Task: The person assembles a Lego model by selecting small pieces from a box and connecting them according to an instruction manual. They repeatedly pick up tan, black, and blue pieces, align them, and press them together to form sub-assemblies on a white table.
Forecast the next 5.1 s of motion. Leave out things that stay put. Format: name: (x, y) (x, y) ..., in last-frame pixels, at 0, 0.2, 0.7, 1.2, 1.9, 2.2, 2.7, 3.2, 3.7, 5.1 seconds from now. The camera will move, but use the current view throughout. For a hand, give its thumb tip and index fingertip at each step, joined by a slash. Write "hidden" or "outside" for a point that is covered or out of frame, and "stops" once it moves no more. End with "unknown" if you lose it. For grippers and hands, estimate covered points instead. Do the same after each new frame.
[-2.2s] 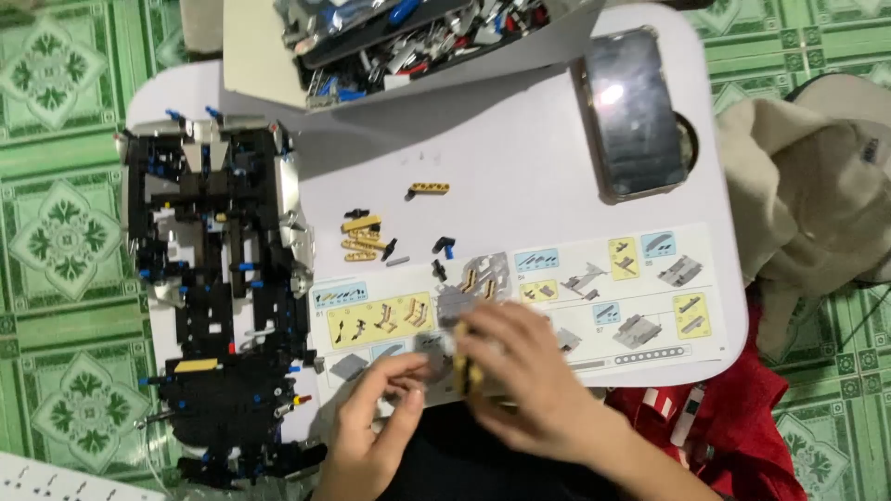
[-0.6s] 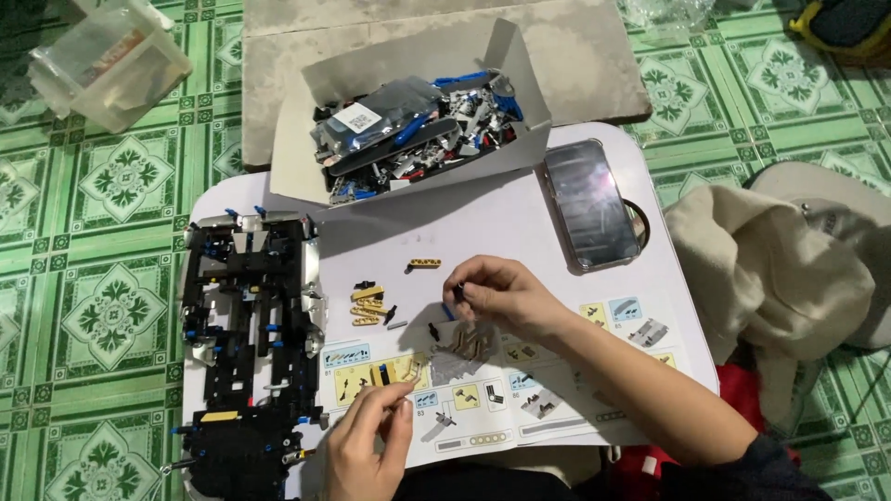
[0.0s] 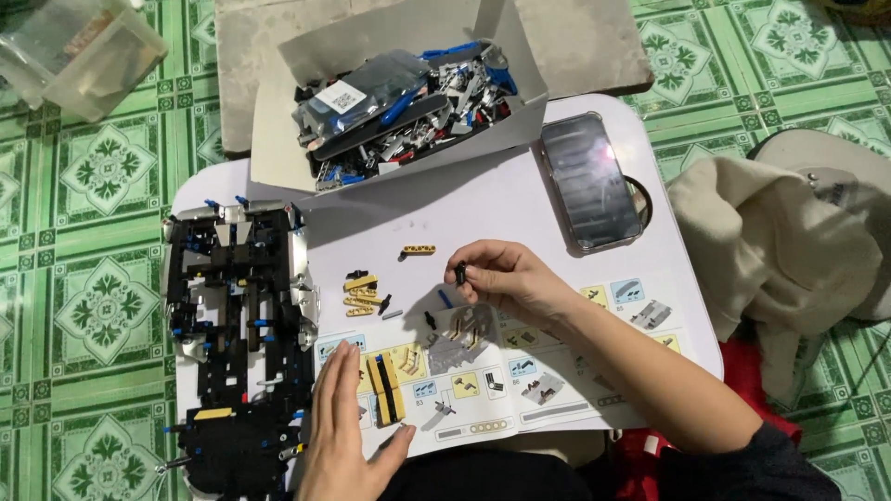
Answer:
tan and black Lego seat assembly: (386, 388) (386, 388) (393, 380) (410, 393) (418, 393) (420, 393) (421, 395) (421, 396) (413, 399) (417, 378)
small black Lego connector: (461, 273) (455, 280) (436, 349) (436, 381) (435, 386) (434, 387) (432, 388) (433, 386) hidden hidden
left hand: (410, 426)/(352, 347) (409, 423)/(363, 344) (418, 406)/(376, 363) (444, 422)/(402, 369) (449, 428)/(405, 370) (446, 424)/(411, 371) (447, 428)/(416, 371) (455, 440)/(416, 370) (445, 432)/(388, 365) (404, 380)/(412, 378)
right hand: (468, 276)/(452, 267) (463, 282)/(446, 272) (444, 347)/(426, 349) (444, 376)/(427, 378) (444, 384)/(433, 380) (443, 386)/(432, 381) (441, 386)/(432, 385) (442, 385)/(431, 381) (442, 382)/(434, 374) (428, 385)/(414, 390)

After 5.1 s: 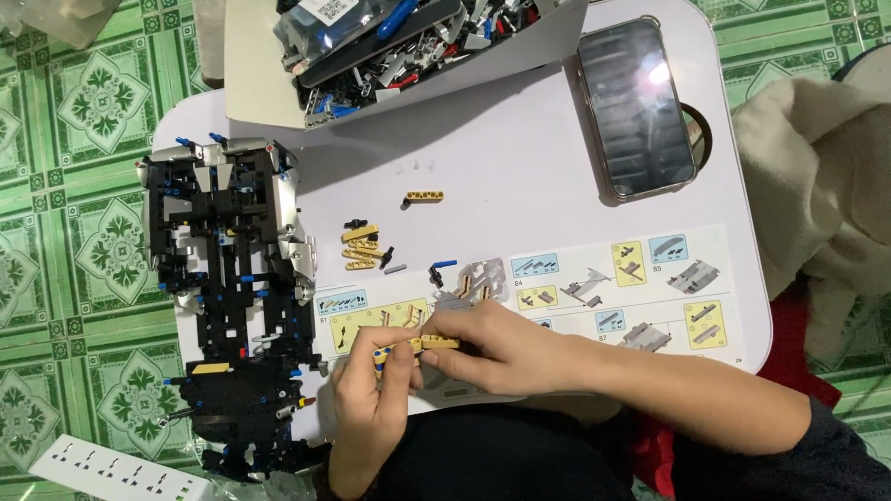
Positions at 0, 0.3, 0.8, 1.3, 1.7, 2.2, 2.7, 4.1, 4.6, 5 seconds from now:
tan and black Lego seat assembly: (415, 349) (418, 338) (401, 353) (407, 319) (387, 317) stops
black Lego car chassis: (231, 306) (231, 306) (221, 299) (202, 299) stops
small tan Lego beam section with grey axle: hidden hidden (470, 259) (455, 292) (437, 336) (430, 348) (424, 343) (464, 334) (463, 364) (473, 300)
left hand: (404, 347)/(415, 341) (399, 332)/(412, 333) (379, 341)/(402, 339) (394, 324)/(385, 334) (386, 349)/(412, 350) (414, 358)/(415, 365) (409, 353)/(421, 349) (383, 340)/(385, 350) (386, 344)/(369, 343) (380, 343)/(359, 343)
right hand: (428, 356)/(414, 357) (424, 341)/(442, 355) (450, 273)/(447, 290) (459, 302)/(415, 292) (445, 354)/(416, 323) (437, 342)/(443, 359) (435, 354)/(446, 365) (464, 340)/(459, 345) (469, 376)/(448, 383) (470, 319)/(486, 318)

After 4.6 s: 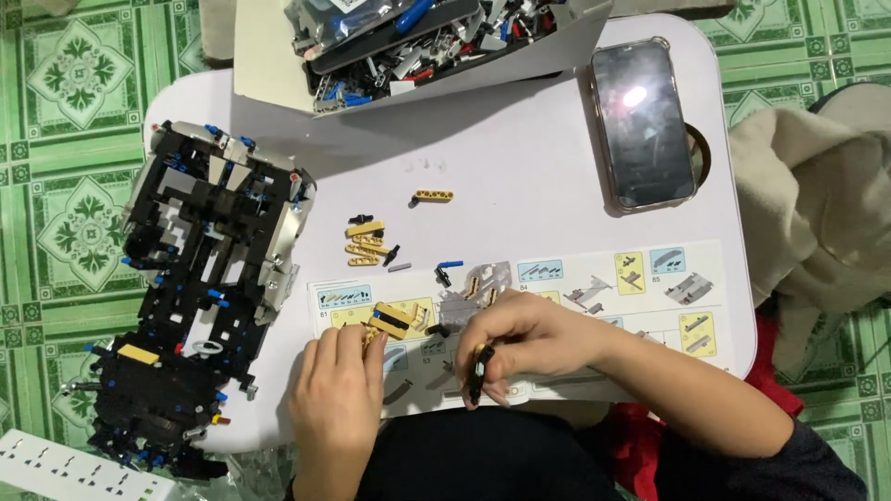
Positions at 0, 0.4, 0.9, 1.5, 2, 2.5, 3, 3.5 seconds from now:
small tan Lego beam section with grey axle: (480, 365) (483, 301) (471, 320) (469, 347) (469, 354) (469, 339) (472, 336) (473, 344)
black Lego angled connector: (437, 331) (437, 331) (437, 327) (445, 352) (451, 360) (437, 359) (435, 373) (436, 373)
left hand: (386, 342)/(367, 341) (381, 341)/(360, 340) (432, 332)/(430, 326) (449, 363)/(434, 345) (446, 353)/(438, 357) (424, 355)/(426, 346) (447, 404)/(447, 351) (440, 385)/(431, 360)
right hand: (489, 376)/(463, 383) (480, 320)/(494, 319) (473, 339)/(462, 333) (476, 350)/(454, 365) (477, 348)/(445, 365) (475, 329)/(450, 345) (481, 328)/(454, 343) (478, 334)/(451, 355)

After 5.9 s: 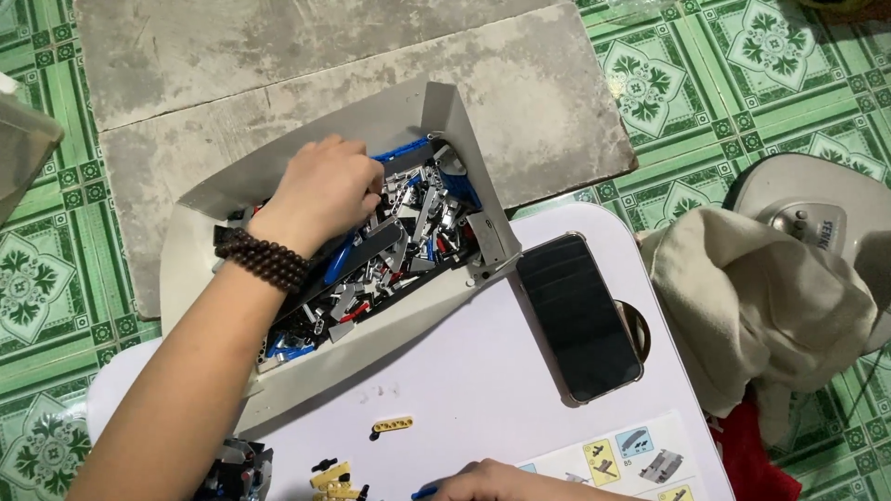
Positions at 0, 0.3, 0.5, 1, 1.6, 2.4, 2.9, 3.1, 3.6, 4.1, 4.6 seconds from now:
left hand: (371, 198)/(369, 196) (379, 204)/(367, 204) (386, 210)/(374, 213) (400, 215)/(387, 222) (411, 393)/(413, 379) outside outside outside outside outside outside

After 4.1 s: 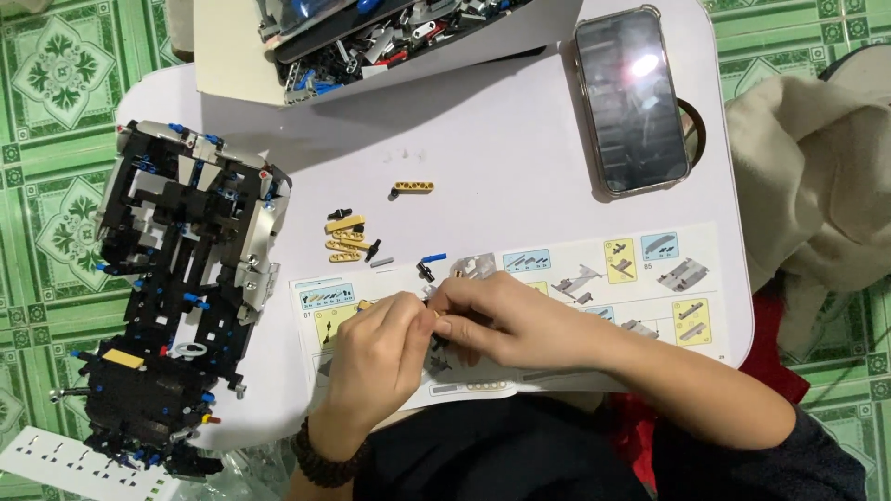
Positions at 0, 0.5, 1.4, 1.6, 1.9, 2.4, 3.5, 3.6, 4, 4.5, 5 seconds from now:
small tan Lego beam section with grey axle: hidden (437, 306) (450, 304) (444, 305) (446, 320) (501, 253) (436, 293) (439, 293) (432, 299) stops
black Lego pin connector: hidden hidden hidden hidden hidden hidden (426, 317) (421, 312) (414, 310) (389, 295) (387, 286)
left hand: (426, 314)/(417, 335) (438, 335)/(430, 345) (438, 335)/(437, 352) (438, 330)/(427, 344) (445, 343)/(425, 367) (348, 341)/(348, 364) (431, 336)/(415, 352) (425, 338)/(416, 350) (423, 328)/(431, 340) (399, 306)/(423, 276) (405, 311)/(426, 296)
right hand: (436, 326)/(437, 333) (445, 306)/(447, 320) (455, 318)/(466, 321) (452, 318)/(456, 321) (453, 333)/(465, 338) (505, 267)/(506, 282) (438, 303)/(433, 315) (439, 306)/(424, 311) (437, 311)/(423, 312) (431, 311)/(419, 300) (430, 317)/(419, 311)

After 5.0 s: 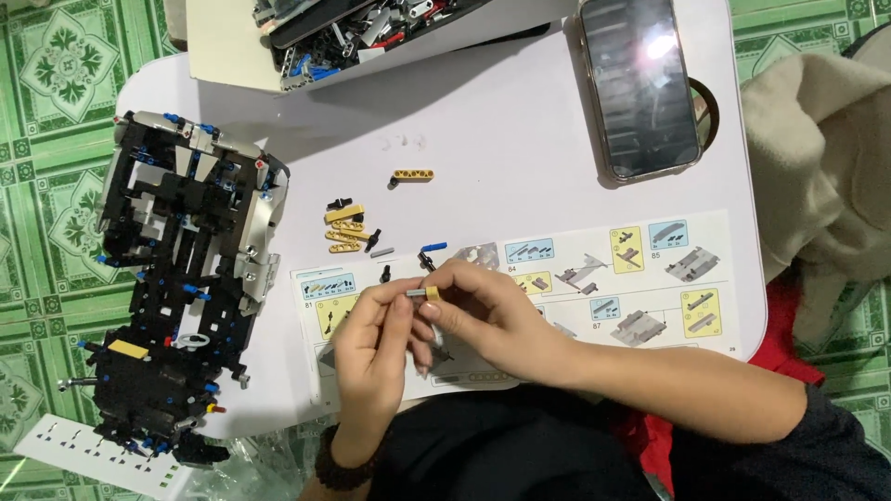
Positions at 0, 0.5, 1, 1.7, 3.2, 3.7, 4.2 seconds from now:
small black Lego connector: hidden hidden hidden hidden (437, 275) (423, 317) (418, 332)
left hand: (403, 302)/(424, 287) (350, 303)/(352, 276) (364, 298)/(366, 291) (436, 363)/(412, 322) (387, 258)/(363, 289) (401, 356)/(401, 339) (403, 343)/(402, 327)
right hand: (427, 308)/(416, 302) (450, 319)/(436, 311) (433, 310)/(430, 307) (426, 337)/(435, 340) (455, 289)/(426, 266) (433, 326)/(416, 319) (436, 339)/(414, 319)

